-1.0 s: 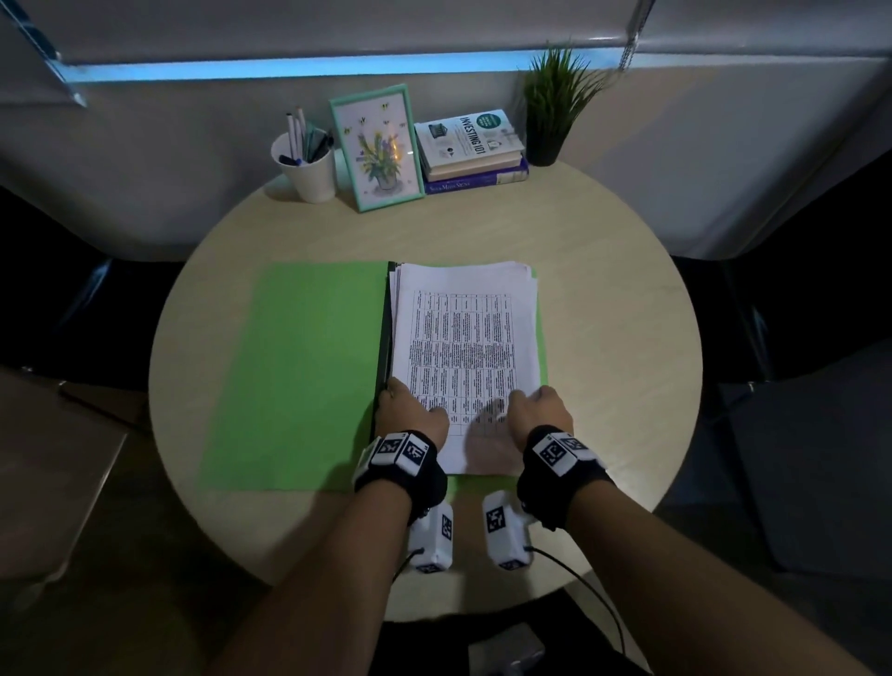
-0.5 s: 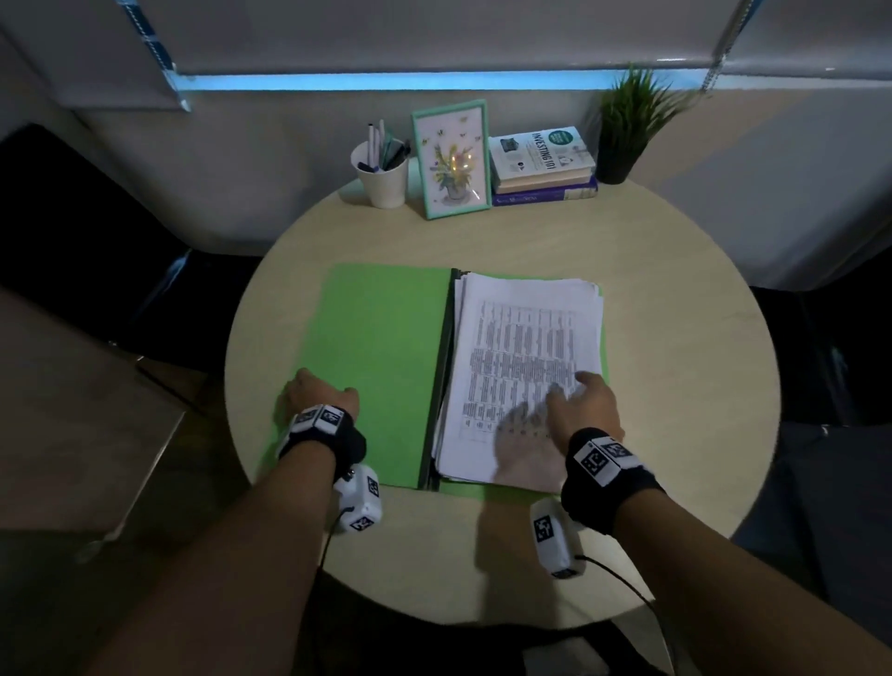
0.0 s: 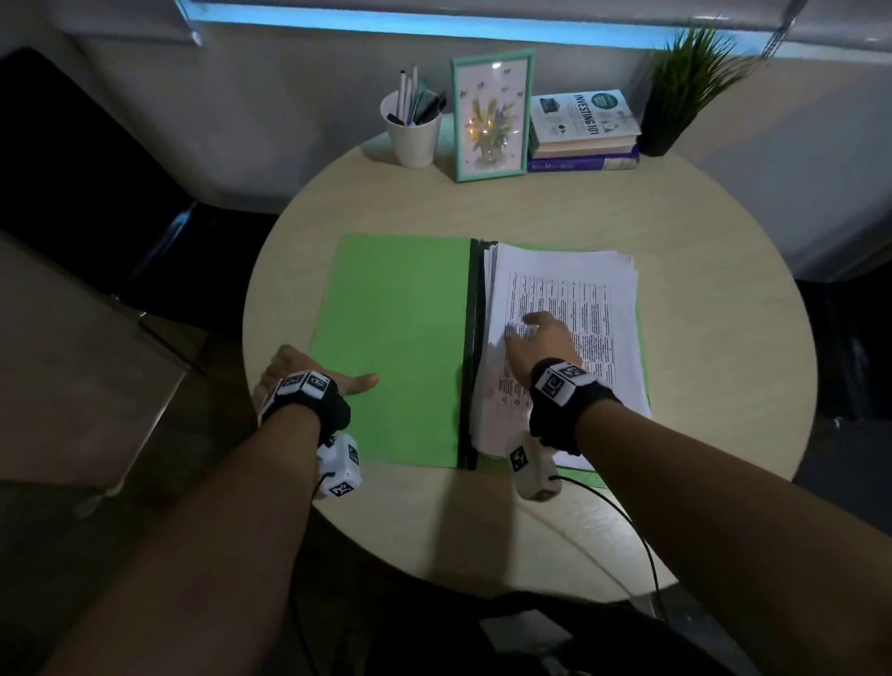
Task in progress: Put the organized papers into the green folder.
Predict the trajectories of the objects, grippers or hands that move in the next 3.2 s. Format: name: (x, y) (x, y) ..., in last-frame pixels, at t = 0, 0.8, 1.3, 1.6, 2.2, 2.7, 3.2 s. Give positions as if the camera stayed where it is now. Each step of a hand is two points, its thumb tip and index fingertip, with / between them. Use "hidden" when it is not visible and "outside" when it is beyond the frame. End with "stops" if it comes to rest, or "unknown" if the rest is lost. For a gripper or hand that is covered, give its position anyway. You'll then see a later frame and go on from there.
green folder: (432, 351) (508, 368) (591, 365) (566, 361) (560, 359) (551, 363) (553, 360)
left hand: (375, 377)/(290, 361) (512, 295)/(486, 312) (537, 365)/(520, 344) (538, 377)/(491, 328) (515, 320)/(454, 292) (501, 303)/(469, 288) (528, 346)/(504, 296)
right hand: (503, 331)/(518, 320) (533, 347)/(538, 318) (702, 345)/(685, 336) (635, 361)/(652, 358) (649, 309)/(650, 316) (628, 310)/(624, 324) (617, 326)/(644, 300)

